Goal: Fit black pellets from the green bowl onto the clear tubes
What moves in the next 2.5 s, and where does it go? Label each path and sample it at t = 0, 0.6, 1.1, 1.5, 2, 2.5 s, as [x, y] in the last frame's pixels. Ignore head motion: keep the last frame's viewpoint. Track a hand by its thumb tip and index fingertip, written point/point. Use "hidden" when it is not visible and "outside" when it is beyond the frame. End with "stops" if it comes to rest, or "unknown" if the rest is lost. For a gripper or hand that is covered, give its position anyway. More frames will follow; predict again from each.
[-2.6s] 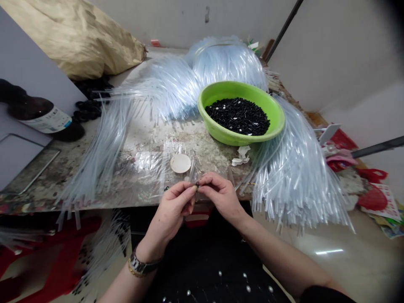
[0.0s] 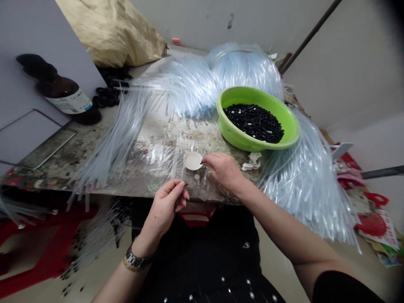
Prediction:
clear plastic tube: [186, 183] [185, 186] [181, 181] [184, 180] [193, 181] [196, 182]
small black pellet: [201, 162] [198, 161] [196, 160] [198, 165] [201, 171] [203, 176]
left hand: [188, 184]/[187, 186] [186, 185]/[186, 188] [181, 182]/[185, 183] [186, 182]/[188, 182] [194, 185]/[197, 184] [195, 187]/[198, 189]
right hand: [205, 163]/[203, 165] [199, 162]/[200, 163] [199, 158]/[198, 161] [202, 163]/[201, 166] [205, 170]/[203, 173] [206, 175]/[205, 179]

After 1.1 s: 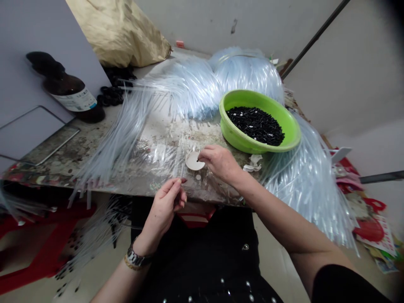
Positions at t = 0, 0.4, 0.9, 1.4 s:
clear plastic tube: [184, 180] [187, 179] [196, 180] [198, 181]
small black pellet: [198, 160] [200, 165] [204, 170] [205, 176]
left hand: [184, 181]/[187, 183] [188, 181]/[190, 182] [197, 185]/[199, 184] [197, 186]/[200, 188]
right hand: [201, 158]/[200, 161] [204, 163]/[203, 166] [208, 170]/[206, 173] [209, 175]/[208, 179]

